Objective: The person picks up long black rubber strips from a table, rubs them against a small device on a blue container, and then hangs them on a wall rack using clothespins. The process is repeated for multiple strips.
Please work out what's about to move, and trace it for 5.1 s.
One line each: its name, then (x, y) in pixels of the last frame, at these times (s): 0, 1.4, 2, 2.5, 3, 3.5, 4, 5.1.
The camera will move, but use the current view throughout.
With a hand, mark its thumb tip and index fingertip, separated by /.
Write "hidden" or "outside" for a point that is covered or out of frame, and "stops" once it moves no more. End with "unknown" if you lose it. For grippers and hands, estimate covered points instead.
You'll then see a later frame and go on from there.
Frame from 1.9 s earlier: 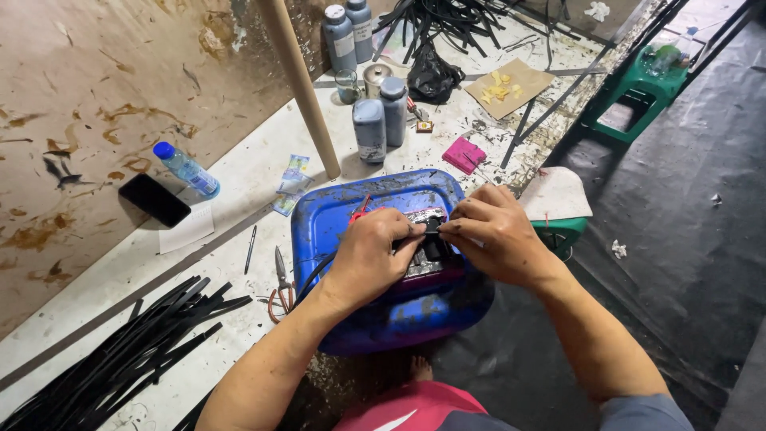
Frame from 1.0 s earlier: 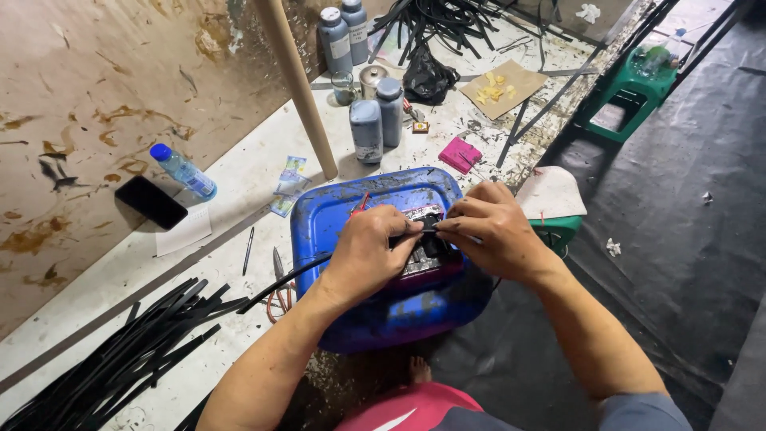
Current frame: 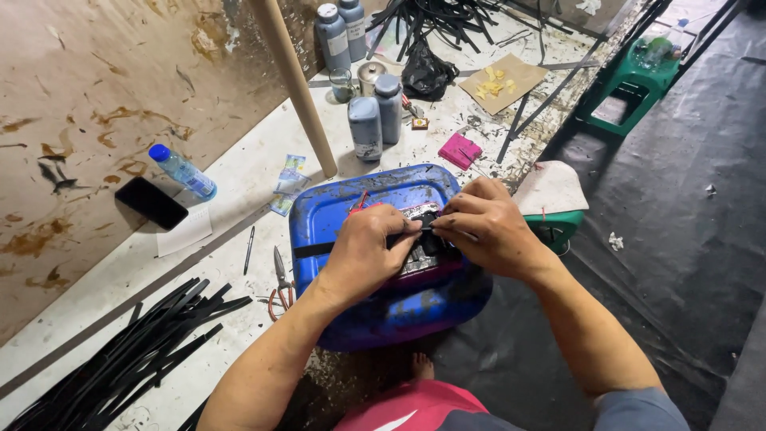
long black rubber strip: (427, 227) (433, 230) (457, 226) (477, 225) (485, 233) (483, 294) outside outside
left hand: (414, 233)/(419, 233) (409, 236)/(414, 234) (419, 239)/(432, 227) (424, 240)/(452, 226) (453, 251)/(450, 248) (454, 312)/(450, 320) outside outside
right hand: (437, 228)/(440, 231) (448, 224)/(452, 228) (478, 222)/(480, 227) (503, 219)/(500, 224) (520, 236)/(523, 236) (518, 294)/(523, 293) outside outside

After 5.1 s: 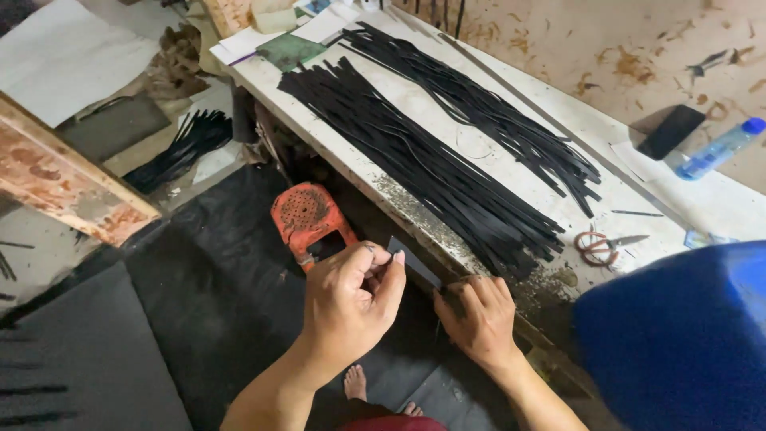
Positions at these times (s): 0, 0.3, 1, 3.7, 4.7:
long black rubber strip: (421, 271) (370, 253) (279, 191) outside outside
left hand: (399, 257)/(383, 277) (312, 227)/(297, 254) (154, 186)/(143, 206) outside outside
right hand: (437, 289)/(453, 293) (412, 276)/(423, 280) (357, 197)/(367, 205) outside outside

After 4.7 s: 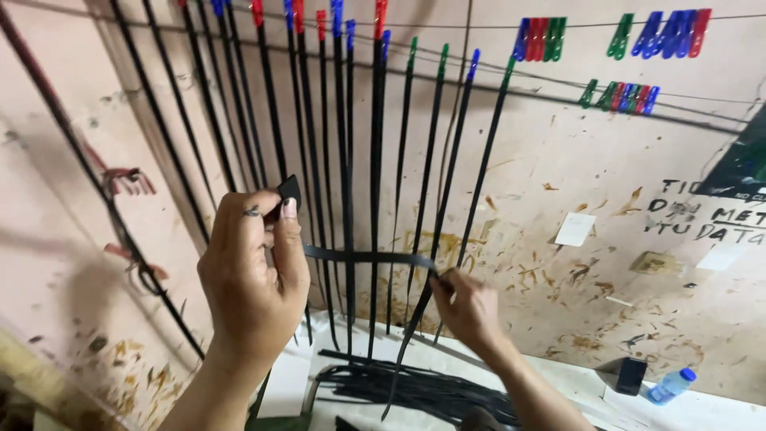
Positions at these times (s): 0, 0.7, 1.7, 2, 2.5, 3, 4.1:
long black rubber strip: (407, 260) (435, 268) (477, 219) (486, 231) (482, 257) (491, 224) (523, 195)
green clothespin: (589, 93) (589, 93) (589, 93) (589, 93) (589, 93) (589, 93) (577, 79)
left hand: (284, 209)/(280, 208) (434, 144)/(436, 142) (516, 119)/(511, 119) (515, 132)/(513, 130) (508, 146)/(506, 147) (520, 138)/(516, 141) (552, 112)/(549, 116)
right hand: (435, 279)/(441, 287) (438, 324)/(445, 333) (553, 217)/(561, 216) (555, 207)/(564, 206) (556, 196)/(565, 193) (577, 140)/(596, 126) (581, 65)/(585, 78)

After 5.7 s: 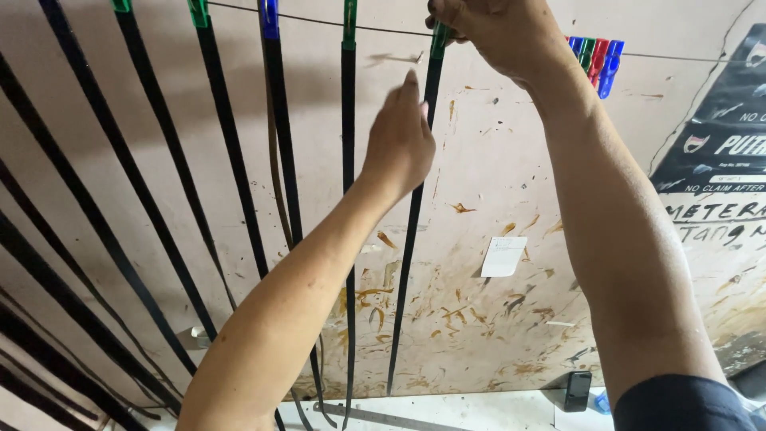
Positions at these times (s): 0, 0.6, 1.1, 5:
long black rubber strip: (412, 227) (395, 249) (399, 235) (399, 235)
green clothespin: (439, 38) (414, 40) stops
red clothespin: (554, 58) (554, 58) (547, 71) (590, 70)
blue clothespin: (574, 48) (574, 48) (560, 79) (634, 74)
green clothespin: (585, 57) (585, 57) hidden (679, 82)
left hand: (421, 104)/(412, 74) (393, 178)/(391, 141) (400, 181)/(389, 141) (501, 293)/(510, 231)
right hand: (433, 2)/(443, 12) (404, 3)/(428, 18) (543, 27)/(543, 37) (680, 57)/(675, 44)

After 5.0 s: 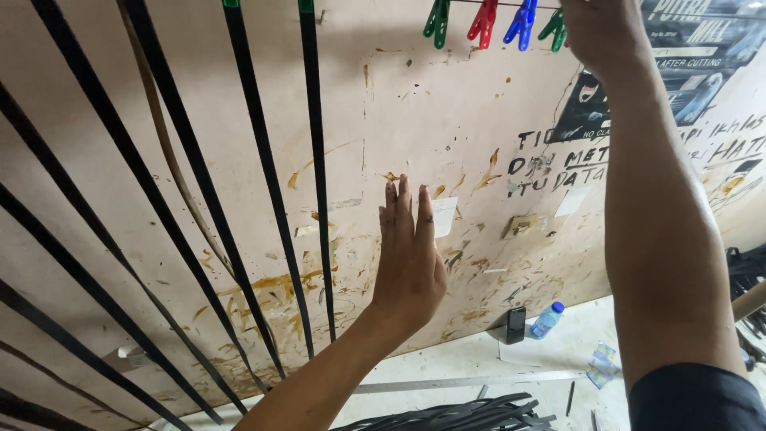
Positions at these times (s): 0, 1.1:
left hand: (425, 251)/(426, 191) outside/(394, 383)
right hand: (558, 5)/outside outside

